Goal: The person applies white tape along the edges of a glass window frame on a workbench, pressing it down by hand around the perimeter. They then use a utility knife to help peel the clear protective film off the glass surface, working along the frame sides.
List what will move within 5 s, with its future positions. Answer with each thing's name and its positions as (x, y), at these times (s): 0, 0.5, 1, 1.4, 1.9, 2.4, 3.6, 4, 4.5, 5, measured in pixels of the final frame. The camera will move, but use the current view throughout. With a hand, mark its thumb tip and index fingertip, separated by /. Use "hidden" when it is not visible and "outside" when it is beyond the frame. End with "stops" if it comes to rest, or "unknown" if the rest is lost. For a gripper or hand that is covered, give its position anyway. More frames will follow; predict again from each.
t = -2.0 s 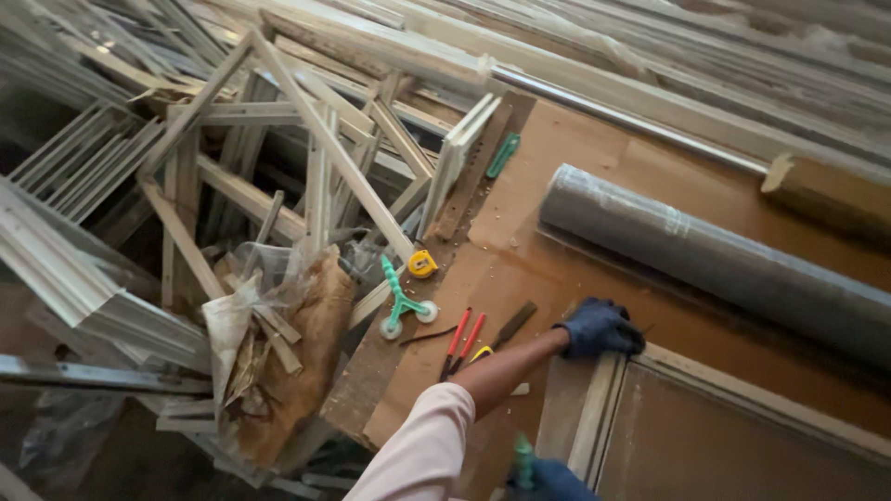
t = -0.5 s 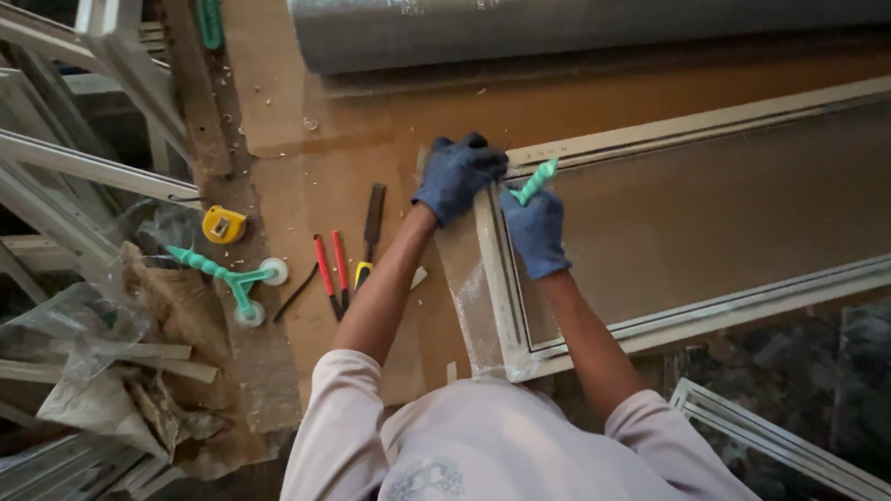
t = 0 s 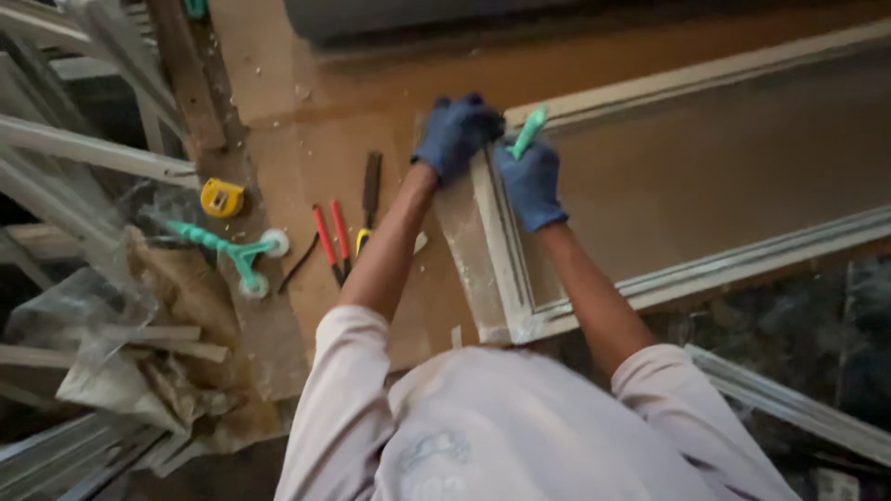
green spline roller: (525, 136) (512, 280) (412, 303) (422, 295) (422, 295) (422, 295) (422, 295) (422, 295) (422, 295) (413, 288)
small cream knife blade: (419, 244) (419, 244) (419, 244) (442, 235) hidden hidden (495, 143) (482, 207) (465, 290) (376, 258)
short black rubber spline piece: hidden (496, 122) (496, 122) (496, 122) (496, 122) hidden (478, 103) (463, 94) (391, 145) (389, 152)
left hand: (495, 127)/(500, 124) (413, 176)/(401, 157) (399, 269)/(393, 263) (379, 244)/(374, 247) (493, 155)/(483, 143) (497, 126)/(493, 122) (494, 124)/(491, 121) (481, 105)/(478, 110) (382, 170)/(364, 154) (355, 281)/(323, 271)
right hand: (499, 142)/(504, 149) (484, 292)/(482, 293) (426, 319)/(428, 309) (443, 275)/(441, 245) (519, 184)/(520, 174) (515, 154)/(512, 143) (515, 153)/(507, 144) (545, 158)/(547, 148) (477, 301)/(471, 272) (411, 303)/(419, 252)

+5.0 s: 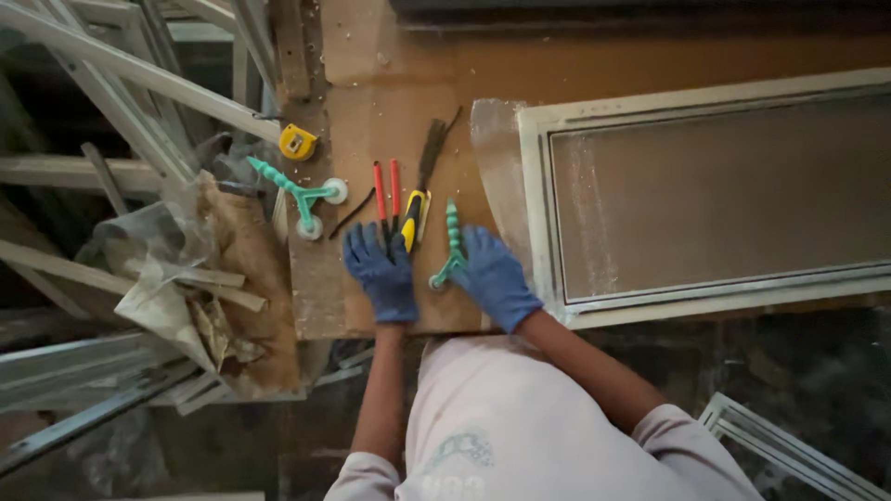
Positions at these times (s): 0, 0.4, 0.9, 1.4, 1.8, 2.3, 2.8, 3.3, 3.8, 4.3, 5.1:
green spline roller: (454, 250) (449, 238) (597, 133) (589, 139) (581, 136) (576, 117) (585, 214) (458, 253) (453, 216) (450, 251) (450, 251)
white window frame with screen: (724, 202) (724, 202) (724, 202) (724, 202) (724, 202) (724, 202) (724, 202) (724, 202) (792, 198) (766, 190) (751, 172)
translucent mesh strip: (498, 167) (498, 167) (498, 167) (498, 167) (498, 167) (498, 167) (498, 167) (498, 167) (498, 167) (540, 226) (533, 213)
left hand: (400, 240)/(372, 225) (400, 240)/(374, 226) (405, 242)/(372, 228) (548, 257)/(534, 198) (545, 256)/(536, 191) (538, 248)/(530, 188) (539, 232)/(531, 175) (456, 239)/(463, 228) (456, 222)/(438, 201) (512, 300)/(508, 296) (500, 262)/(505, 265)
right hand: (449, 268)/(464, 219) (439, 259)/(447, 247) (565, 137)/(570, 142) (553, 144)/(563, 154) (551, 139)/(562, 158) (546, 127)/(553, 140) (553, 226)/(566, 237) (492, 292)/(492, 259) (634, 322)/(653, 289) (728, 300)/(739, 285) (698, 259)/(709, 261)

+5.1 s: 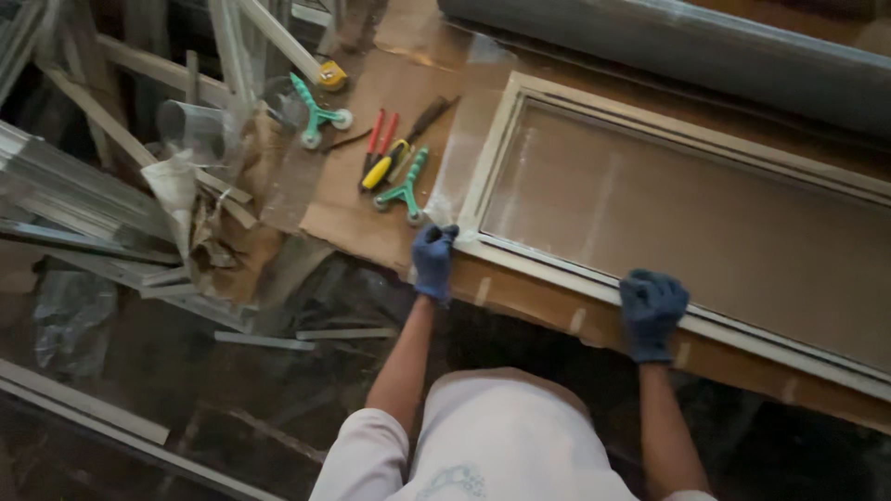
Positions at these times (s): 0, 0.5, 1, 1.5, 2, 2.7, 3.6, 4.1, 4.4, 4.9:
white window frame with screen: (696, 230) (690, 233) (719, 242) (719, 241) (696, 229) (698, 230) (705, 211) stops
small cream knife blade: (400, 163) (400, 163) (400, 163) (400, 163) (400, 163) hidden (451, 156) (619, 190) (632, 208) (565, 168)
translucent mesh strip: (466, 139) (463, 135) (483, 125) (492, 119) (478, 93) (486, 54) stops
left hand: (452, 227)/(455, 232) (453, 229)/(447, 242) (450, 225)/(447, 239) (446, 233)/(443, 234) (458, 232)/(451, 242) (408, 168)/(400, 176) (467, 156)/(461, 155) (601, 200)/(600, 181) (610, 226)/(619, 196) (542, 193)/(539, 170)
right hand: (623, 281)/(632, 285) (620, 284)/(629, 284) (611, 284)/(622, 279) (615, 286)/(627, 283) (616, 286)/(627, 282) (627, 286)/(635, 287) (625, 247)/(623, 237) (583, 229)/(579, 226) (595, 236)/(599, 213) (554, 192)/(544, 186)

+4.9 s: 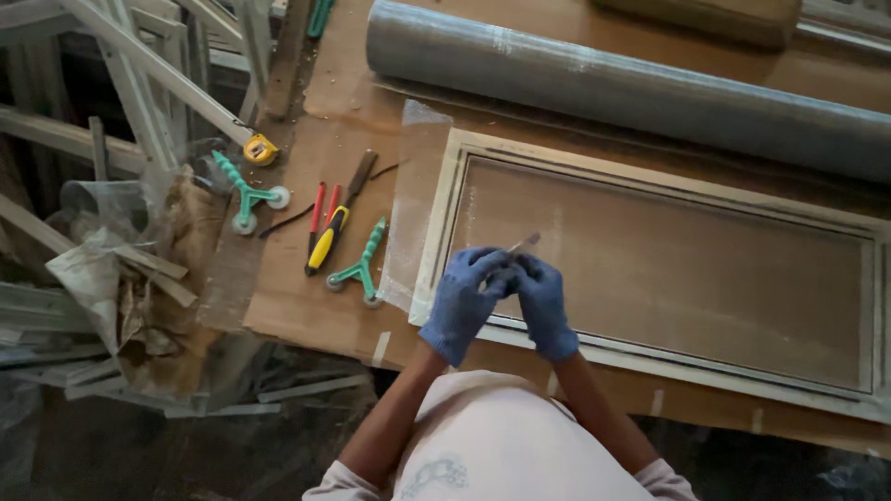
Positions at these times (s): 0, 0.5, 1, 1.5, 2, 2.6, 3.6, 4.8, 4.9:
white window frame with screen: (661, 271) (658, 268) (633, 268) stops
small cream knife blade: (521, 246) (483, 183) (469, 191) (467, 189) (463, 188) (462, 190) (462, 194) (460, 231) (458, 250)
translucent mesh strip: (412, 206) (417, 200) (423, 159) stops
left hand: (500, 274)/(495, 252) (412, 291)/(391, 267) (407, 290)/(373, 258) (456, 214)/(447, 181) (451, 215)/(445, 185) (450, 215)/(448, 184) (449, 212)/(446, 183) (450, 204)/(450, 175) (450, 204)/(449, 174)
right hand: (513, 263)/(501, 255) (482, 199)/(475, 185) (468, 203)/(467, 185) (466, 194)/(467, 177) (461, 198)/(464, 179) (457, 195)/(463, 179) (459, 207)/(465, 192) (461, 245)/(464, 227) (460, 263)/(462, 246)

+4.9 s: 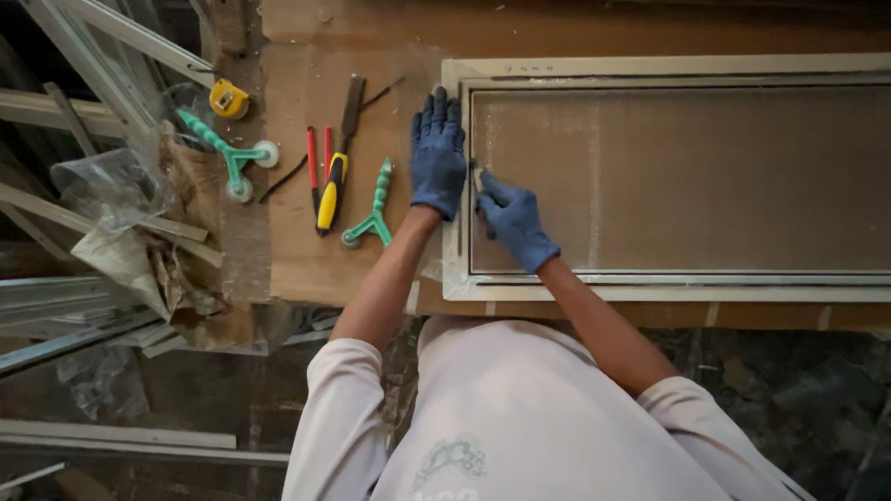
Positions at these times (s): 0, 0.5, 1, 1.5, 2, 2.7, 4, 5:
small cream knife blade: (477, 181) (478, 251) (480, 285) (475, 285) (475, 328) (490, 286) (477, 281) (482, 280)
translucent mesh strip: (422, 75) (422, 75) (422, 75) (422, 75) (422, 75) (420, 206) (422, 196) (418, 197)
left hand: (461, 127)/(455, 89) (460, 123)/(453, 85) (461, 118)/(454, 84) (461, 115)/(452, 84) (464, 121)/(456, 97) (454, 277)/(442, 291) (460, 265)/(451, 267) (441, 269)/(444, 264)
right hand: (482, 196)/(481, 174) (485, 269)/(480, 245) (486, 304)/(479, 278) (481, 305)/(475, 281) (497, 343)/(482, 327) (496, 295)/(490, 269) (481, 293)/(482, 264) (486, 292)/(487, 264)

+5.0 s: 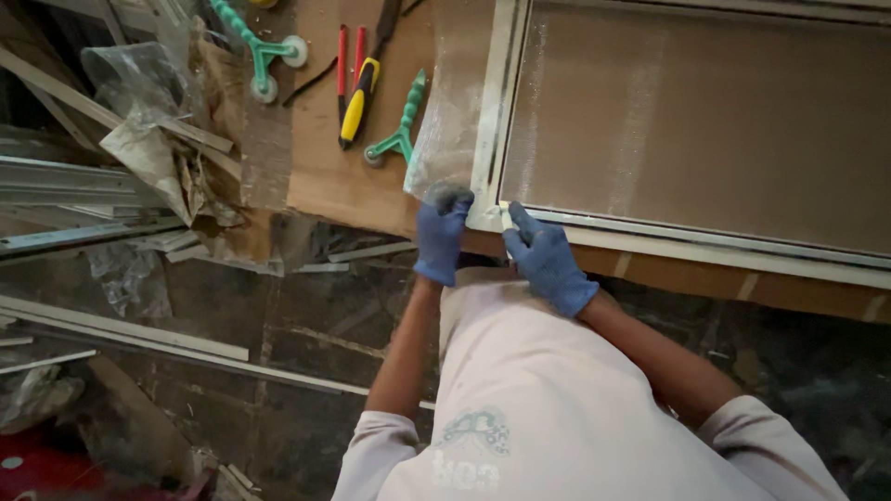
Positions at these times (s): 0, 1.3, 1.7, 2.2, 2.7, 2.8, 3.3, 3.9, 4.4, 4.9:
small cream knife blade: (505, 216) (500, 221) (498, 218) (502, 211) (524, 196) (526, 192) (515, 206) (510, 212) (504, 215) (499, 207)
translucent mesh strip: (450, 118) (448, 120) (451, 118) (454, 98) (451, 102) (453, 105) (425, 67) stops
left hand: (464, 201)/(468, 196) (454, 193)/(464, 186) (455, 195)/(470, 196) (456, 181)/(470, 191) (441, 176)/(450, 171) (426, 173)/(433, 165) (359, 99)/(371, 96) (277, 104)/(286, 95) (486, 149)/(485, 145) (514, 100)/(503, 55)
right hand: (508, 229)/(513, 201) (498, 237)/(508, 205) (499, 235)/(508, 204) (501, 229)/(507, 201) (525, 206)/(528, 178) (525, 198)/(526, 167) (522, 221)/(517, 193) (521, 232)/(517, 198) (514, 240)/(507, 198) (509, 231)/(504, 196)

